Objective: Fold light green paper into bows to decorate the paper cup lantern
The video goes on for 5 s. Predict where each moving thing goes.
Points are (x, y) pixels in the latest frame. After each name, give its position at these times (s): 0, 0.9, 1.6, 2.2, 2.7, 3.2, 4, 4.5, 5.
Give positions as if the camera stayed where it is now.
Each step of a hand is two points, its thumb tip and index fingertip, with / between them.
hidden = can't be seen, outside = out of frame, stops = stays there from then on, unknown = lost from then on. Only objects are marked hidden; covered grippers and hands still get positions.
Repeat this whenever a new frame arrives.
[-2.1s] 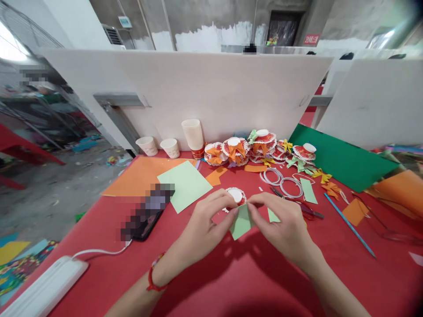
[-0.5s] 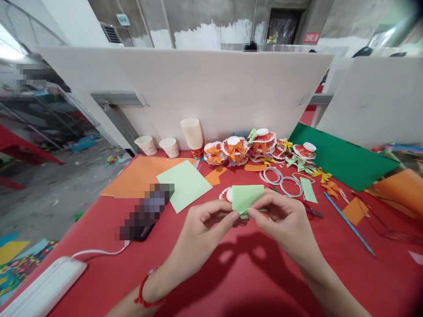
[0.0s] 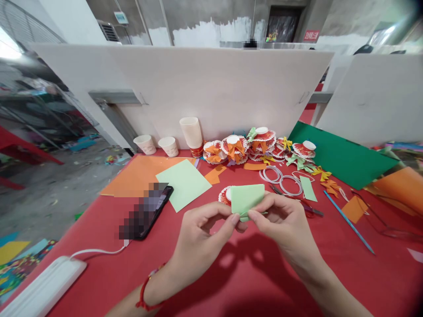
small folded light green paper: (247, 201) (247, 203) (241, 206) (238, 207) (237, 205) (236, 205) (246, 198) (242, 225) (242, 237)
left hand: (239, 215)/(243, 226) (239, 217)/(241, 225) (235, 220)/(237, 237) (235, 218)/(242, 222) (237, 215)/(241, 221) (234, 217)/(239, 223) (218, 211)/(225, 200) (231, 221)/(240, 230) (234, 223)/(244, 235)
right hand: (248, 214)/(254, 219) (247, 214)/(260, 221) (249, 217)/(255, 222) (245, 215)/(266, 207) (249, 215)/(258, 197) (251, 214)/(262, 192) (262, 206)/(265, 211) (249, 222)/(246, 217) (255, 233)/(232, 236)

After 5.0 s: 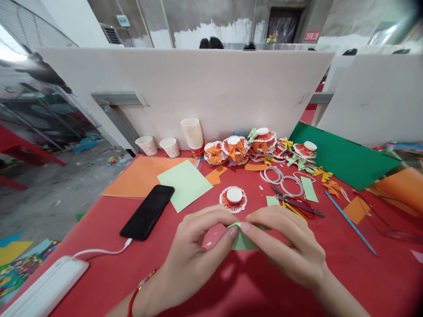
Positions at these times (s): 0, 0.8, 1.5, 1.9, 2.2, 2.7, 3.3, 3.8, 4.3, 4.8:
small folded light green paper: (243, 237) (249, 227) (246, 231) (246, 229) (249, 228) (248, 222) (244, 220) (247, 214) (245, 225) (245, 230)
left hand: (235, 223)/(245, 235) (233, 226)/(243, 235) (236, 232)/(245, 236) (239, 229)/(246, 233) (235, 227)/(243, 234) (238, 219)/(246, 227) (235, 215)/(242, 224) (236, 215)/(244, 221) stops
right hand: (256, 233)/(233, 236) (244, 230)/(246, 223) (243, 231)/(246, 235) (244, 227)/(247, 234) (245, 229)/(248, 227) (251, 218)/(249, 223) (257, 215)/(256, 222) (257, 210)/(266, 210) (251, 217)/(244, 218) (251, 220)/(242, 219)

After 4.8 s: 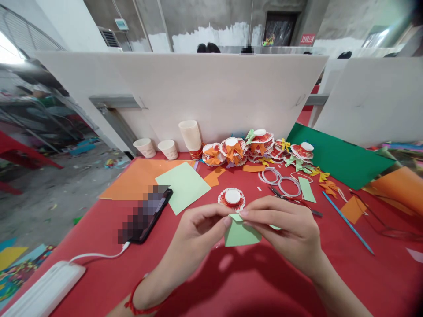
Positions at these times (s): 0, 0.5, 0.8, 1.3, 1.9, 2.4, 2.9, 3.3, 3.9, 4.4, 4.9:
small folded light green paper: (241, 231) (241, 236) (240, 232) (250, 230) (239, 225) (241, 231) (248, 224) (253, 234) (256, 239) (253, 237) (253, 241)
left hand: (235, 216)/(243, 220) (237, 219)/(240, 225) (234, 220)/(242, 228) (232, 238)/(242, 237) (235, 220)/(242, 228) (233, 224)/(239, 231) (240, 224)/(253, 223) (244, 229)/(254, 234) (248, 228)/(249, 245) (244, 224)/(249, 240) (245, 228)/(254, 236)
right hand: (247, 221)/(238, 220) (259, 225)/(238, 226) (249, 228)/(240, 228) (248, 234)/(256, 226) (245, 223)/(244, 217) (248, 217)/(245, 225) (250, 217)/(248, 217) (250, 217)/(250, 221) (251, 218)/(252, 227) (249, 218)/(266, 217) (250, 221)/(255, 213)

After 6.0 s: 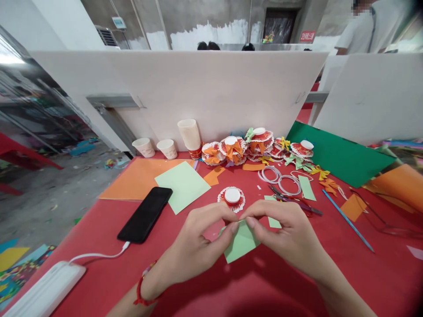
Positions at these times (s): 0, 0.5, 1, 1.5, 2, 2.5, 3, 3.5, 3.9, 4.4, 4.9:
small folded light green paper: (240, 240) (243, 228) (232, 228) (247, 225) (240, 198) (237, 198) (241, 199) (239, 204) stops
left hand: (234, 220)/(237, 231) (228, 228)/(240, 233) (224, 215)/(226, 228) (241, 222)/(243, 236) (232, 205)/(234, 220) (229, 212)/(236, 233) (233, 216)/(240, 227) (234, 218)/(233, 235) (231, 216)/(234, 226) (232, 217)/(231, 231) (235, 218)/(228, 232)
right hand: (248, 217)/(242, 227) (249, 222)/(246, 233) (264, 208)/(264, 213) (244, 206)/(238, 215) (239, 213)/(236, 214) (239, 212)/(238, 216) (241, 211)/(242, 218) (238, 217)/(244, 222) (241, 214)/(244, 219) (242, 215)/(244, 222) (241, 216)/(255, 208)

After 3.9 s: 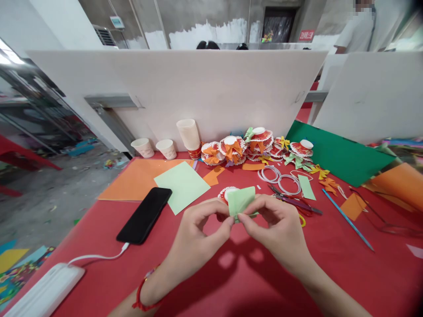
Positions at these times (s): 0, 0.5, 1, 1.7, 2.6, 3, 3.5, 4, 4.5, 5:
small folded light green paper: (241, 203) (240, 203) (241, 205) (237, 204) (236, 201) (242, 204) (244, 201) (236, 204) (240, 224) (235, 228)
left hand: (231, 216)/(233, 226) (231, 217)/(231, 232) (235, 219)/(228, 233) (231, 218)/(220, 232) (229, 211)/(221, 226) (232, 217)/(226, 228) (221, 206)/(228, 209) (221, 220)/(234, 222) (233, 214)/(239, 218) (230, 213)/(234, 221)
right hand: (241, 214)/(243, 219) (242, 216)/(244, 222) (241, 216)/(255, 208) (245, 211)/(261, 202) (255, 208)/(264, 192) (242, 216)/(257, 197) (253, 208)/(261, 201) (242, 225)/(241, 205) (243, 214)/(241, 223) (248, 223)/(230, 219)

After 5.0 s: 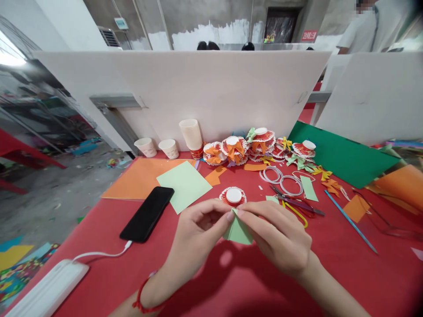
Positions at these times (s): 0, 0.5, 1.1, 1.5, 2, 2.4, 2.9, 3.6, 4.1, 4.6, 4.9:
small folded light green paper: (238, 228) (236, 225) (245, 223) (241, 223) (239, 228) (244, 226) (242, 221) (235, 224) (231, 221) (240, 232) (237, 230)
left hand: (234, 213)/(237, 220) (234, 211)/(236, 212) (233, 220)/(245, 224) (241, 224)/(249, 225) (237, 226)/(245, 230) (237, 229)/(246, 230) (240, 223)/(247, 220) (228, 214)/(236, 220) (214, 203)/(213, 197) (163, 205)/(148, 192) (165, 205)/(154, 194)
right hand: (251, 222)/(234, 219) (250, 225)/(232, 221) (241, 226)/(242, 220) (245, 221)/(245, 223) (247, 225)/(244, 228) (243, 226)/(248, 228) (249, 219)/(253, 226) (250, 217)/(251, 227) (238, 215)/(241, 225) (244, 223)/(248, 233) (242, 222)/(243, 232)

